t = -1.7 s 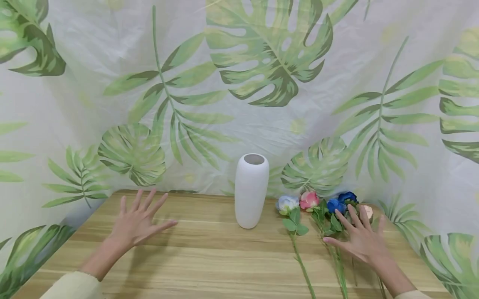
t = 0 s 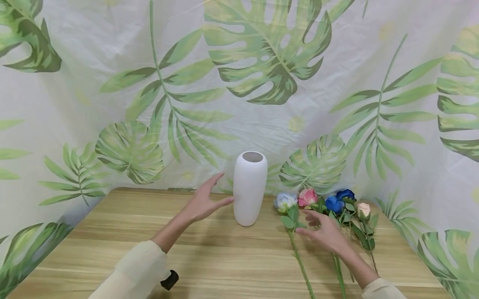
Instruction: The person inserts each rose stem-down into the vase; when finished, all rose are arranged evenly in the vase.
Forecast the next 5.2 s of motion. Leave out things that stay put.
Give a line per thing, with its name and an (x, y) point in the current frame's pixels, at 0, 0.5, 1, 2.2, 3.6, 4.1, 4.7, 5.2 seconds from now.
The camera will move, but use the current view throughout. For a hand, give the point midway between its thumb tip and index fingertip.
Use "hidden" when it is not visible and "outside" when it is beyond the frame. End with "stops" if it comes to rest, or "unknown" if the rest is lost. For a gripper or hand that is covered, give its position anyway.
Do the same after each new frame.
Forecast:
pale blue-white rose: (291, 233) (291, 233) (291, 234) (296, 227) (322, 169) (333, 167) (340, 156) (345, 151)
left hand: (219, 184) (229, 169) (235, 163) stops
right hand: (289, 218) (285, 232) (285, 246) (287, 235) (298, 184) (299, 174) (304, 164) (308, 154)

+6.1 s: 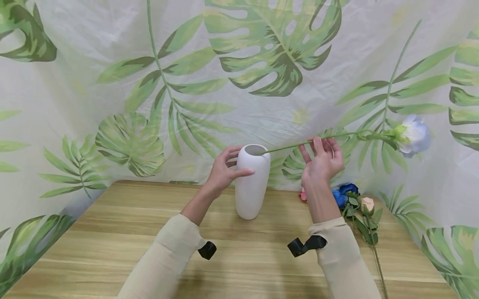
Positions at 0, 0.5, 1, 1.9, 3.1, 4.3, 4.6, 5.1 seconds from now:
pale blue-white rose: (352, 134) (346, 127) (327, 128) (306, 122) (295, 116) (278, 115) (274, 115) (273, 118)
right hand: (312, 137) (302, 133) (286, 136) (267, 139) (267, 133) (259, 137) (257, 139) (256, 140)

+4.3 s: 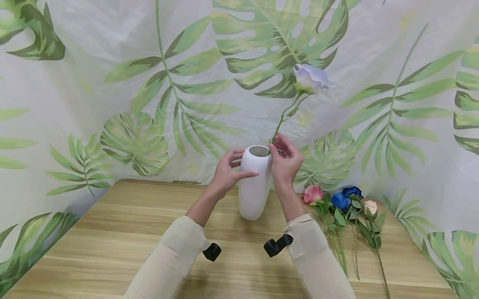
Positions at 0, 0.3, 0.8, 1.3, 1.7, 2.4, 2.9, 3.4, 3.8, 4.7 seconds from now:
pale blue-white rose: (283, 116) (279, 116) (278, 120) (269, 137) (265, 139) stops
right hand: (264, 138) (262, 140) (261, 141) (260, 145) (262, 147) (280, 160) (299, 183) (313, 210) (322, 230) (321, 236)

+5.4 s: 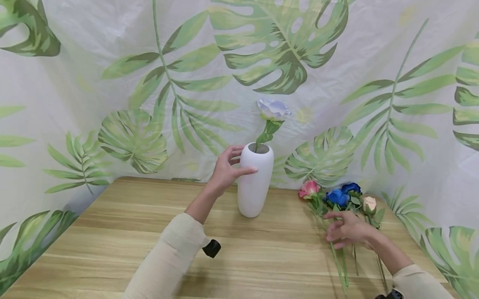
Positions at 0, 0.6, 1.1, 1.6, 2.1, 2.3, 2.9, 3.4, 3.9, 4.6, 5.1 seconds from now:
pink rose: (323, 221) (325, 213) (331, 189) (336, 174) (337, 163) (337, 163) (340, 155) (334, 151) (335, 149) (335, 142) (336, 134)
right hand: (316, 225) (317, 211) (321, 196) (324, 180) (326, 169) (325, 166) (325, 159) (320, 154) (320, 148) (321, 142) (316, 136)

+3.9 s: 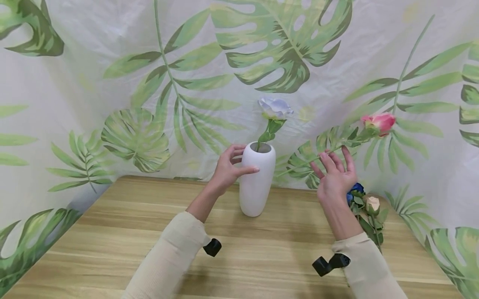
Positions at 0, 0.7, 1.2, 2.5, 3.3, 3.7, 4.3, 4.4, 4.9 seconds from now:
pink rose: (338, 149) (338, 142) (339, 134) (321, 125) (304, 119) (300, 119) (295, 118) (293, 116) (285, 117)
right hand: (322, 147) (324, 141) (318, 135) (293, 133) (275, 137) (273, 136) (273, 134) (272, 134) (267, 137)

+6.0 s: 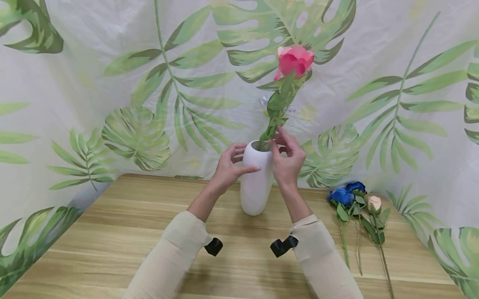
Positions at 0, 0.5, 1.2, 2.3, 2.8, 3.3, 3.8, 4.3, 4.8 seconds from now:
pink rose: (278, 113) (278, 116) (276, 122) (271, 139) stops
right hand: (265, 133) (264, 136) (264, 139) (278, 156) (295, 171) (313, 194) (326, 209) (329, 217) (329, 221)

